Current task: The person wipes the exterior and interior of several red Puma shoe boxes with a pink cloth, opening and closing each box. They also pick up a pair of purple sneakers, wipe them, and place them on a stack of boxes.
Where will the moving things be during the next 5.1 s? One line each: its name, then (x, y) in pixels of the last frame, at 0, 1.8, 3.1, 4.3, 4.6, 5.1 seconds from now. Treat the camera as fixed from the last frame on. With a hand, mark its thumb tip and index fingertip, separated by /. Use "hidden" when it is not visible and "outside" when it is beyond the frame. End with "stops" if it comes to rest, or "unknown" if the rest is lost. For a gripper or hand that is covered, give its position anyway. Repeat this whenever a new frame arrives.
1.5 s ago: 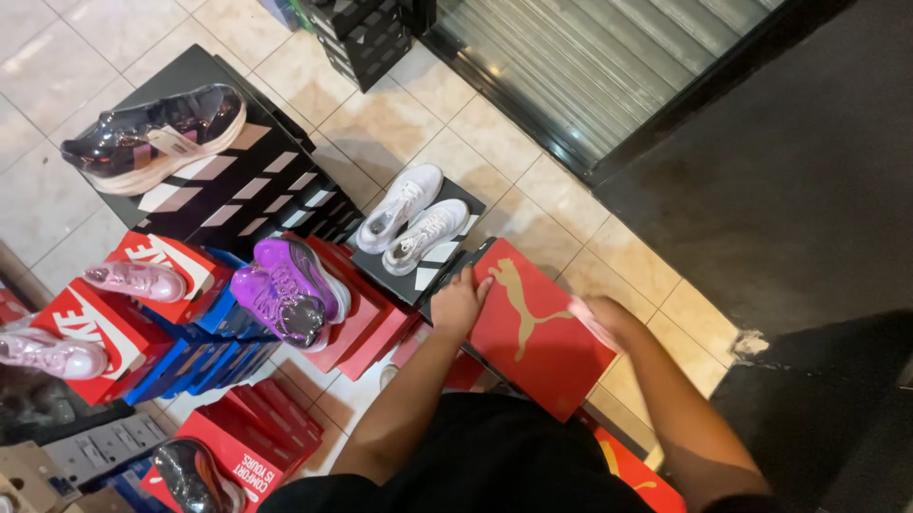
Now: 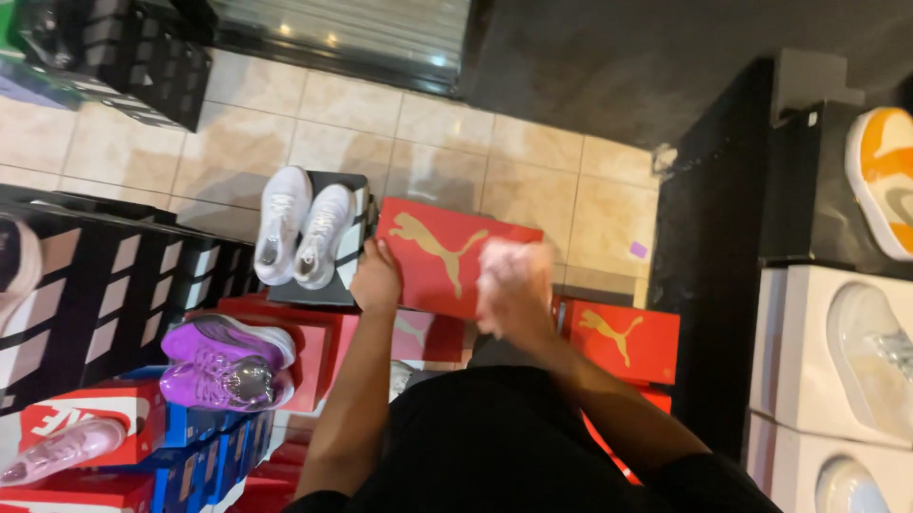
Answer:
red Puma shoe box with gold logo: (454, 259) (457, 265) (480, 265) (470, 265) (457, 275) (479, 288)
pink cloth: (514, 274) (410, 353) (398, 222) (438, 311) (423, 336) (451, 306)
left hand: (383, 244)/(377, 248) (380, 260)/(367, 243) (401, 234)/(387, 235) (448, 327)/(459, 312) (426, 319)/(414, 313) (441, 300)/(412, 290)
right hand: (480, 295)/(490, 268) (421, 329)/(415, 339) (497, 290)/(520, 226) (495, 291)/(520, 228) (489, 292)/(512, 230) (525, 265)/(513, 245)

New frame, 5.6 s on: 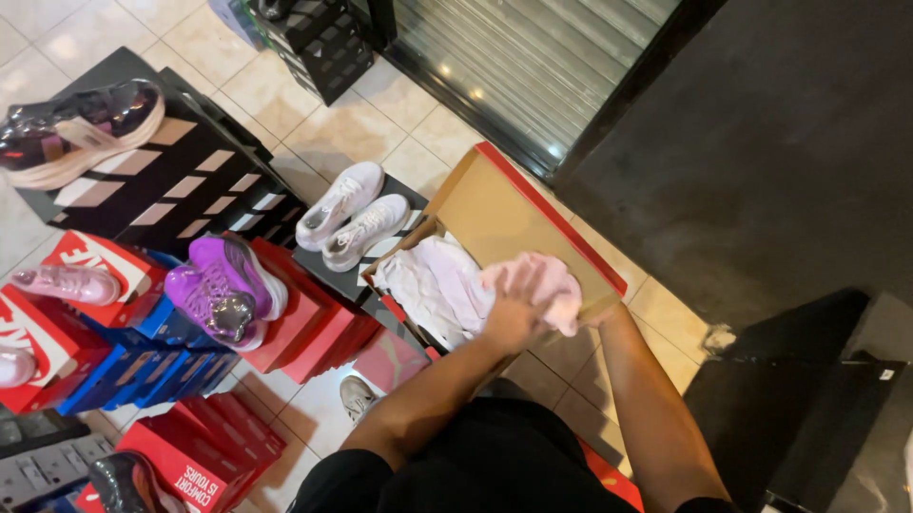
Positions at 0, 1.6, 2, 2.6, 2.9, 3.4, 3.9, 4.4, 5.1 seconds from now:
red Puma shoe box with gold logo: (488, 264) (499, 266) (508, 269) (492, 287) (537, 414) (562, 490) (565, 505) (566, 510) outside
pink cloth: (535, 289) (496, 284) (424, 256) (401, 282) (462, 409) (543, 481) (582, 467) (569, 469) (482, 420)
left hand: (550, 317)/(545, 289) (493, 296)/(499, 268) (419, 245)/(413, 232) (437, 268)/(438, 265) (494, 388)/(491, 369) (572, 463)/(551, 440) (610, 455)/(585, 417) (597, 454)/(578, 430) (479, 393)/(477, 397)
right hand: (571, 257)/(547, 259) (596, 249)/(560, 257) (479, 324)/(495, 284) (541, 327)/(559, 327) (647, 459)/(644, 463) outside outside outside (523, 438)/(543, 422)

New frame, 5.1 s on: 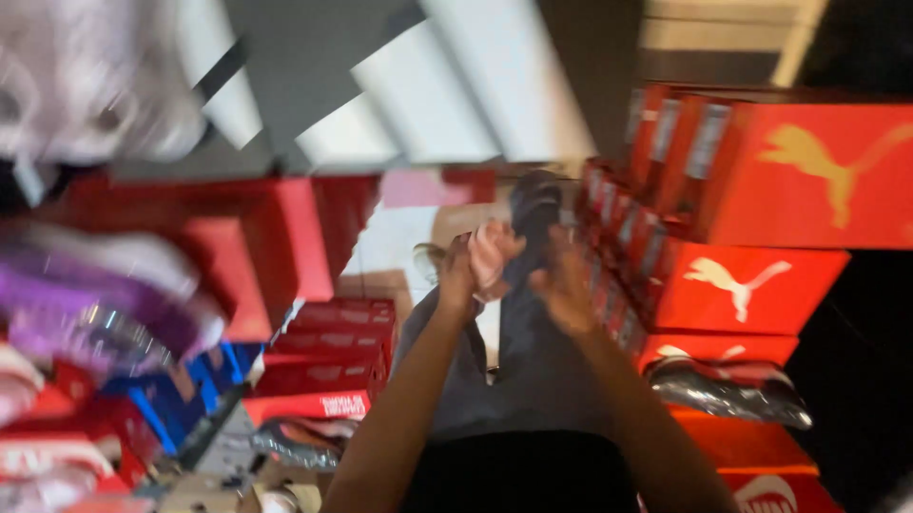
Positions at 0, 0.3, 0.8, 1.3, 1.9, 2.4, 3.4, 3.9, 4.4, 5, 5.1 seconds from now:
red Puma shoe box with gold logo: (435, 187) (435, 187) (423, 127) (430, 136) (439, 279) (254, 240) (303, 151) (163, 127) (106, 142) (93, 126) (108, 139)
pink cloth: (489, 256) (455, 225) (476, 172) (471, 155) (543, 311) (511, 396) (556, 242) outside (230, 14) outside outside
left hand: (463, 233)/(469, 233) (437, 235)/(446, 231) (406, 164)/(378, 148) (405, 159)/(380, 154) (335, 338)/(314, 310) outside outside/(86, 164) outside outside outside outside
right hand: (539, 274)/(555, 230) (455, 227)/(464, 213) (477, 170)/(479, 161) (463, 146)/(462, 140) (543, 276)/(545, 279) (506, 427)/(499, 269) (481, 159)/(503, 201) (28, 228)/outside outside outside outside

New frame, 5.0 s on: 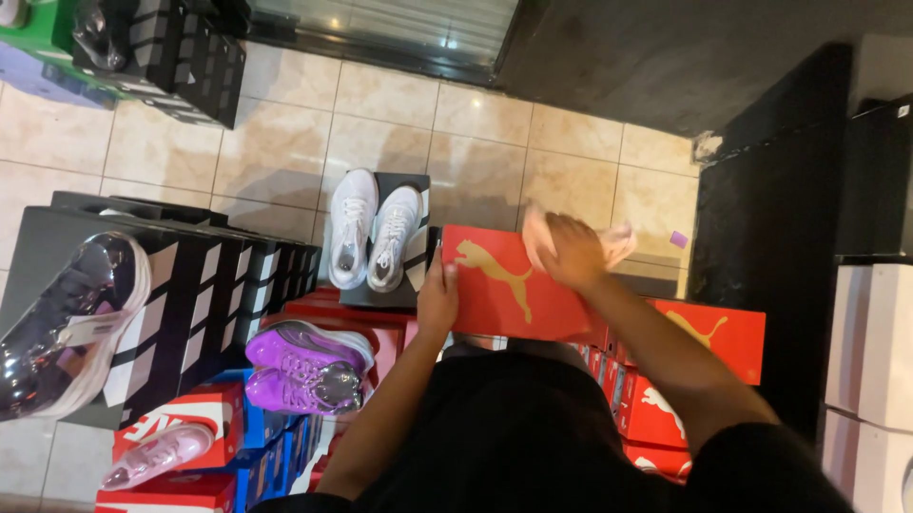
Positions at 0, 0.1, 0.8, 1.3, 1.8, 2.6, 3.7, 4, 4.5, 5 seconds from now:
red Puma shoe box with gold logo: (519, 284) (517, 287) (516, 284) (517, 282) (512, 280) (515, 284) (499, 310) (504, 307) (498, 307) (520, 299)
pink cloth: (568, 242) (541, 236) (554, 245) (579, 250) (582, 268) (609, 372) (530, 361) (500, 355) (548, 387) (436, 267)
left hand: (451, 264)/(440, 246) (458, 267)/(436, 247) (445, 260)/(433, 240) (445, 259)/(437, 236) (446, 259)/(435, 236) (446, 261)/(436, 239) (479, 355)/(455, 365) (450, 359)/(432, 359) (501, 366)/(509, 364) (430, 229)/(423, 242)
right hand: (536, 252)/(535, 227) (500, 227)/(507, 230) (507, 247)/(522, 220) (544, 261)/(548, 225) (562, 270)/(581, 253) (595, 359)/(600, 358) (512, 311)/(493, 267) (518, 310)/(498, 265) (515, 309)/(495, 265) (525, 310)/(507, 264)

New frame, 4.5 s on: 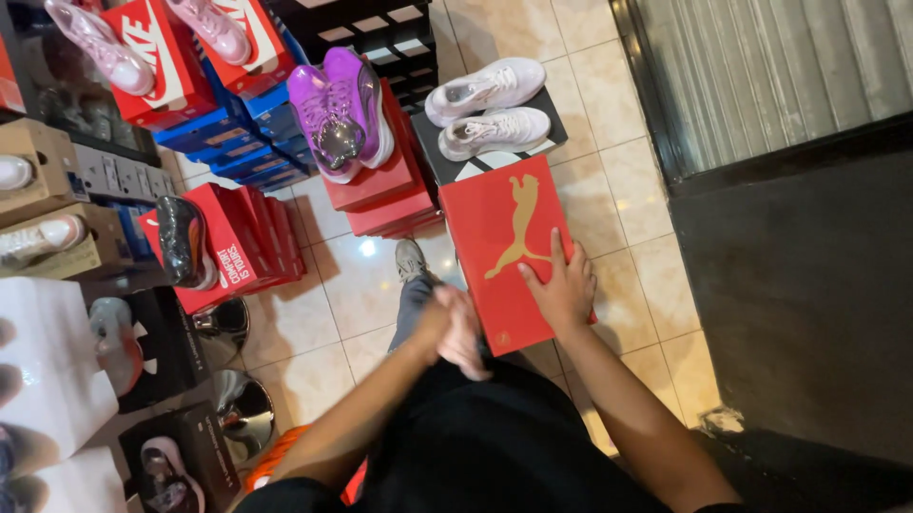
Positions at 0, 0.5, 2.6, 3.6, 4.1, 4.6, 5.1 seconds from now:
red Puma shoe box with gold logo: (515, 254) (533, 271) (609, 251) (624, 244) (569, 250) (573, 255) (602, 401)
pink cloth: (461, 335) (521, 183) (626, 266) (659, 274) (476, 115) (503, 155) (504, 295)
left hand: (462, 280)/(461, 291) (561, 155)/(537, 161) (616, 281)/(635, 283) (648, 303)/(652, 291) (494, 81)/(487, 100) (562, 199)/(555, 191) (560, 334)/(554, 316)
right hand: (522, 270)/(556, 232) (525, 280)/(561, 243) (698, 453)/(672, 425) (674, 287)/(655, 276) (587, 291)/(626, 289) (581, 292)/(596, 314) (659, 468)/(636, 473)

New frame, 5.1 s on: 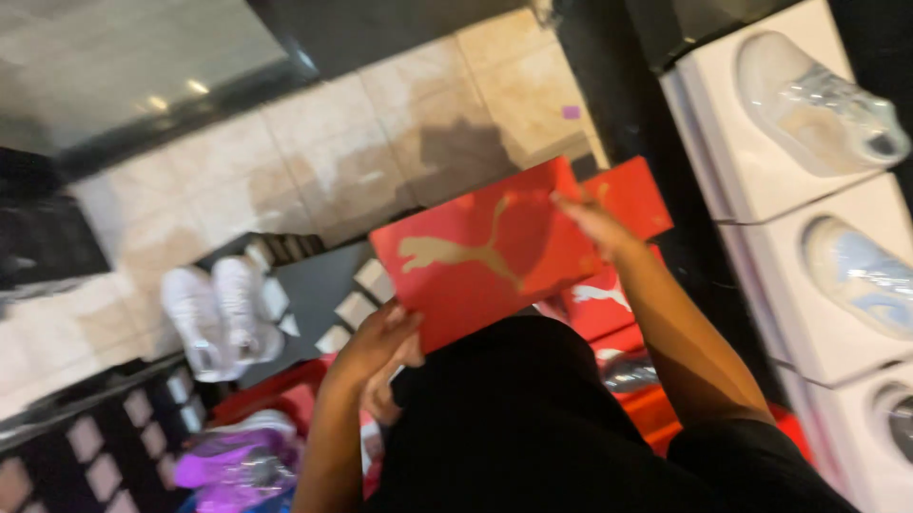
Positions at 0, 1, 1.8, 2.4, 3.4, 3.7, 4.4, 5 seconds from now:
red Puma shoe box with gold logo: (488, 254) (606, 197) (633, 210) (633, 210) (633, 210) (633, 210) hidden hidden
pink cloth: (392, 373) (552, 278) (534, 265) (427, 312) (414, 335) (380, 341) (388, 346) (343, 410)
left hand: (422, 314)/(416, 302) (559, 226)/(559, 250) (538, 232)/(531, 224) (411, 324)/(381, 304) (433, 358)/(408, 312) (388, 357)/(366, 332) (412, 416)/(400, 408) (317, 479)/(323, 480)
right hand: (547, 188)/(570, 187) (650, 152)/(661, 153) (595, 202)/(617, 165) (432, 296)/(423, 275) (403, 330)/(383, 339) (360, 338)/(366, 313) (371, 345)/(366, 329) (327, 418)/(323, 392)

